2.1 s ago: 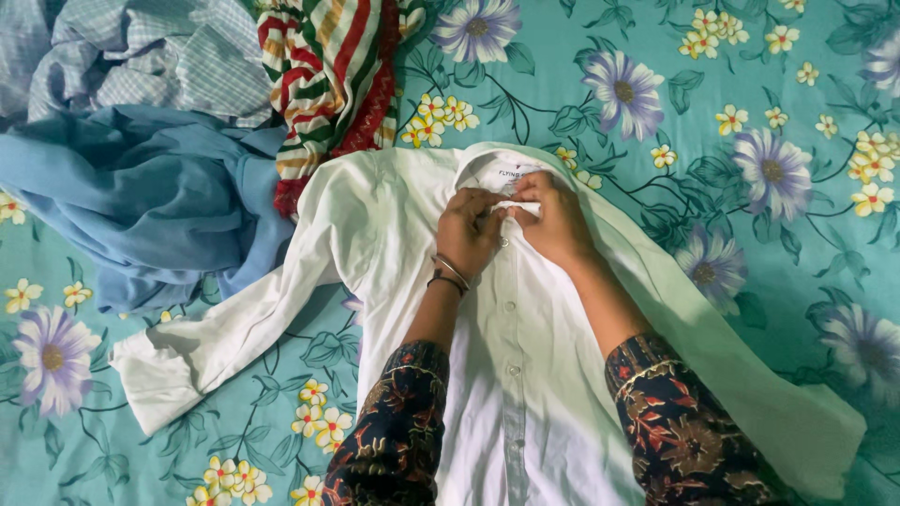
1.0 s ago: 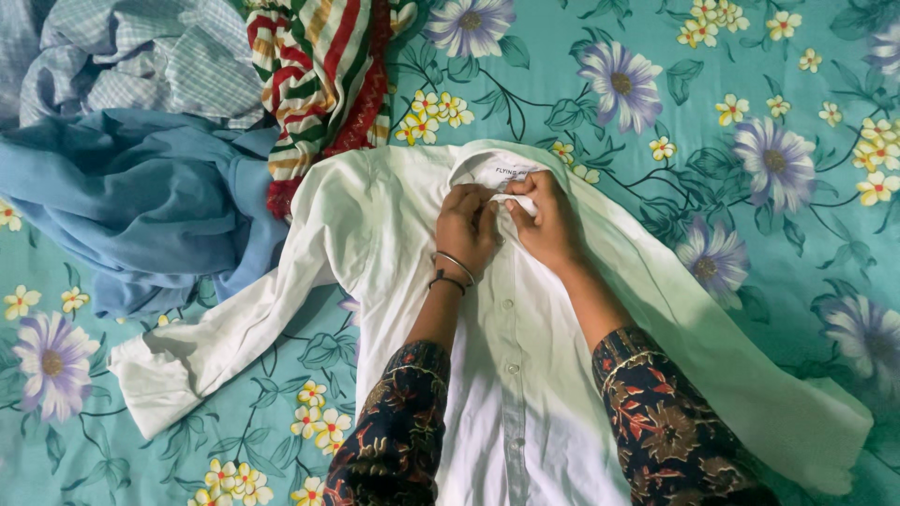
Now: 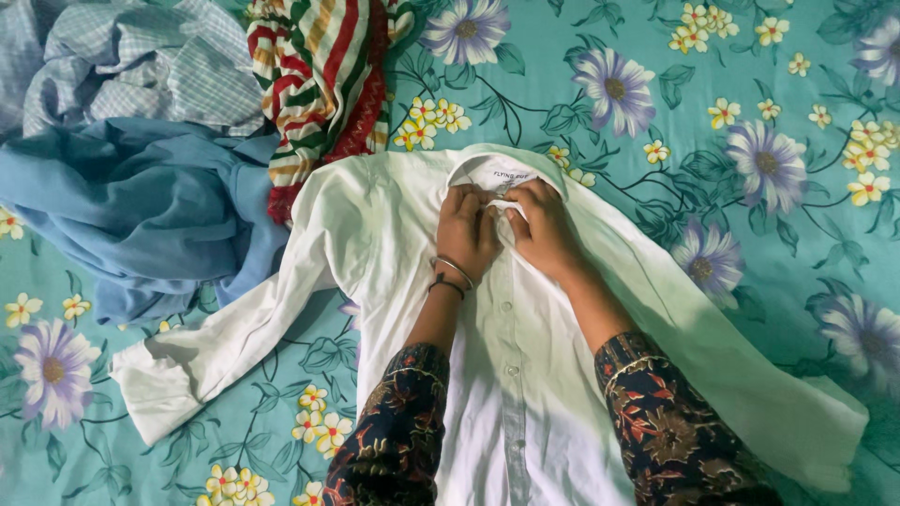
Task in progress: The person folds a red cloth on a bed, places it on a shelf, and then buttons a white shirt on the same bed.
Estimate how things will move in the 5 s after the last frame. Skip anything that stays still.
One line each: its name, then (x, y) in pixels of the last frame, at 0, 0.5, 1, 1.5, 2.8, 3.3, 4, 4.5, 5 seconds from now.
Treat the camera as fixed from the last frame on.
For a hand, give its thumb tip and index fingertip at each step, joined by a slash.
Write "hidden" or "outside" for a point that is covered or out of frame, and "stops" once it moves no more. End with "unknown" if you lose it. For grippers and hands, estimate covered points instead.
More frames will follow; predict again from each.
white button-up shirt: (512, 370) (509, 369) (510, 369) (513, 368) (510, 369) (512, 372) (501, 380) (500, 397) (502, 456)
left hand: (493, 210)/(488, 202) (491, 209)/(489, 198) (491, 206)/(488, 199) (492, 203)/(489, 195) (483, 217)/(490, 196) (483, 224)/(483, 187) (476, 179)/(470, 133) (486, 244)/(440, 196) (510, 358)/(490, 331)
right hand: (510, 213)/(509, 197) (511, 208)/(510, 196) (510, 206)/(509, 192) (511, 205)/(510, 192) (525, 215)/(516, 195) (526, 224)/(535, 194) (541, 205)/(566, 152) (530, 232)/(551, 209) (558, 332)/(539, 305)

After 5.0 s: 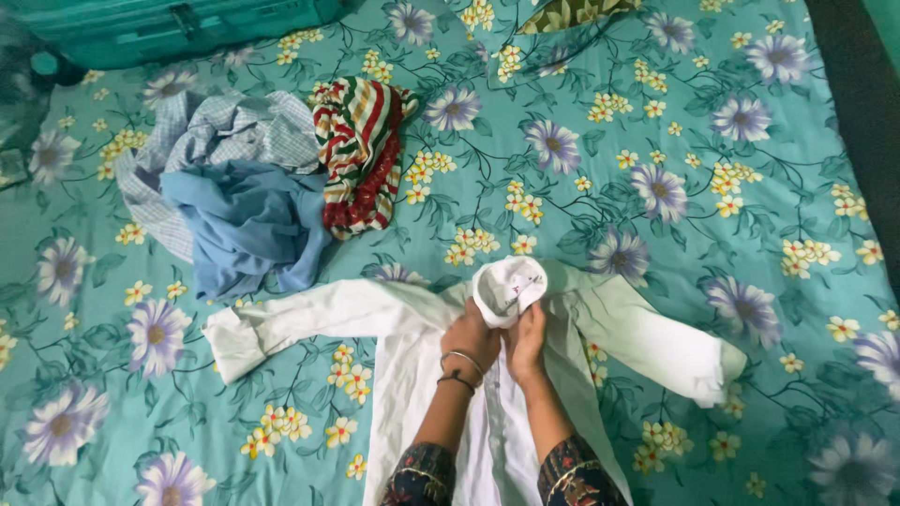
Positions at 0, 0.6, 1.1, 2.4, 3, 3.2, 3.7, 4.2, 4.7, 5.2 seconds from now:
white button-up shirt: (489, 415) (499, 464) (531, 463) (455, 355) (438, 344) (447, 312) (496, 264) (503, 270) (500, 283) (507, 309)
left hand: (496, 326)/(479, 306) (511, 398)/(514, 340) (543, 397)/(536, 360) (481, 326)/(471, 308) (542, 296)/(525, 274) (567, 216)/(547, 188) (559, 320)/(551, 294) (502, 366)/(516, 328) (495, 388)/(501, 376) (507, 406)/(507, 397)
right hand: (535, 305)/(519, 286) (587, 351)/(570, 333) (602, 341)/(570, 328) (633, 360)/(625, 359) (593, 351)/(583, 348) (613, 332)/(615, 318) (578, 348)/(589, 356) (632, 381)/(628, 377) (624, 414)/(621, 406) (615, 437)/(646, 382)

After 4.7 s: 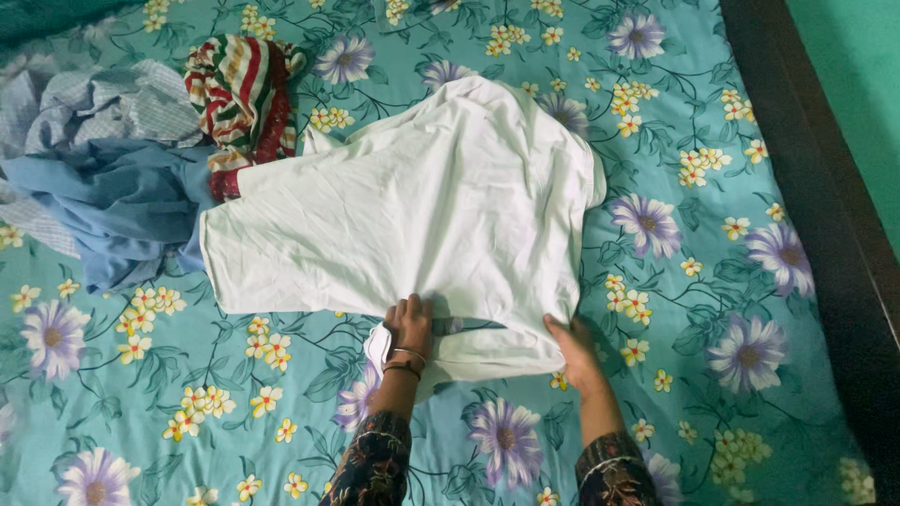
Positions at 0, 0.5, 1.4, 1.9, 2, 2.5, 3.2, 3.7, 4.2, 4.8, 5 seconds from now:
white button-up shirt: (415, 218) (420, 240) (420, 240) (412, 251) (418, 250) (415, 258) (393, 286) (391, 275) (395, 256) (412, 251) (412, 247)
left hand: (424, 318)/(428, 306) (437, 332)/(437, 325) (264, 329)/(243, 313) (257, 332)/(230, 299) (271, 334)/(244, 297) (272, 376)/(267, 379) (255, 422)/(223, 400) (242, 400)/(220, 375) (250, 367)/(231, 361) (433, 362)/(426, 359) (470, 348)/(473, 319)
right hand: (547, 320)/(548, 316) (534, 339)/(551, 282) (433, 353)/(432, 344) (416, 350)/(402, 342) (419, 353)/(404, 342) (399, 371)/(391, 360) (412, 389)/(398, 376) (452, 341)/(439, 334) (414, 309)/(416, 291) (542, 297)/(551, 293) (583, 277)/(599, 272)

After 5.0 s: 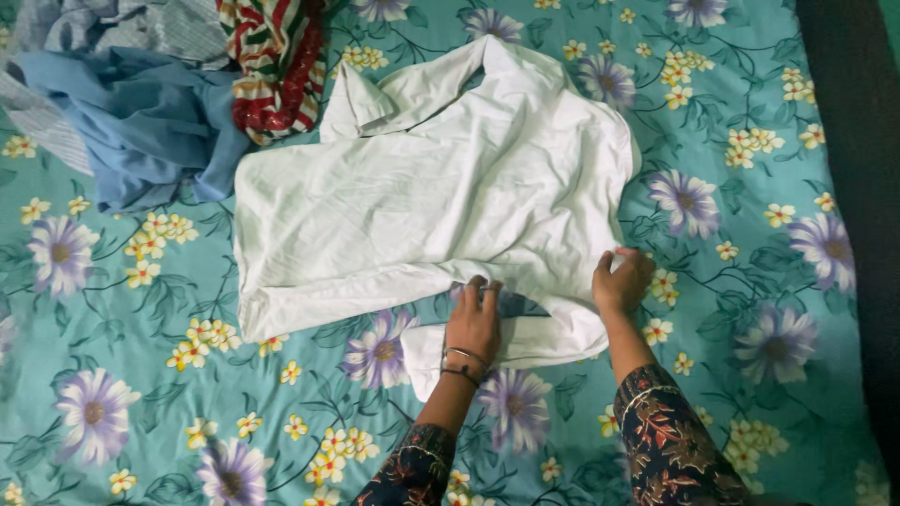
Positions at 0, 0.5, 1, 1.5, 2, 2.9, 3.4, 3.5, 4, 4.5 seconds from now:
white button-up shirt: (439, 202) (441, 205) (440, 204) (442, 200) (439, 201) (428, 207) (431, 208) (434, 211) (436, 207) (472, 225)
left hand: (490, 308)/(497, 280) (526, 307)/(523, 297) (518, 268)/(508, 258) (579, 320)/(550, 297) (534, 191)/(537, 175) (507, 266)/(488, 238) (538, 282)/(538, 248) (539, 279)/(540, 248) (528, 273)/(532, 244) (549, 319)/(558, 288)
right hand: (605, 253)/(621, 250) (642, 232)/(650, 243) (638, 236)/(645, 225) (620, 235)/(622, 212) (615, 235)/(614, 215) (628, 215)/(633, 207) (619, 217)/(634, 202) (617, 217)/(632, 200) (628, 216)/(632, 232) (664, 261)/(690, 260)

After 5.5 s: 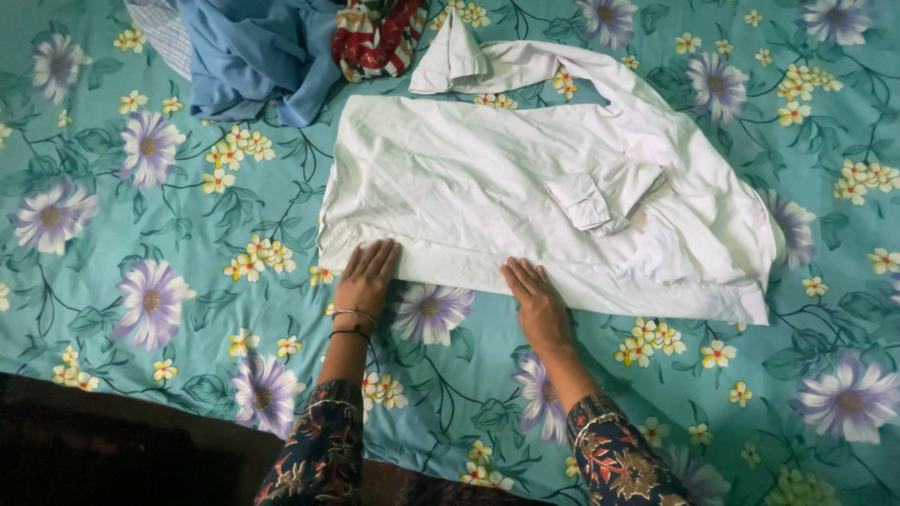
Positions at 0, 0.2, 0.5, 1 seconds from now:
white button-up shirt: (541, 200) (532, 200) (508, 219) (493, 224)
left hand: (385, 272)/(397, 243) (363, 283)/(375, 255) (333, 314)/(343, 278) (497, 273)/(497, 249)
right hand: (526, 294)/(505, 266) (511, 303)/(490, 277) (482, 331)/(470, 301) (577, 310)/(578, 292)

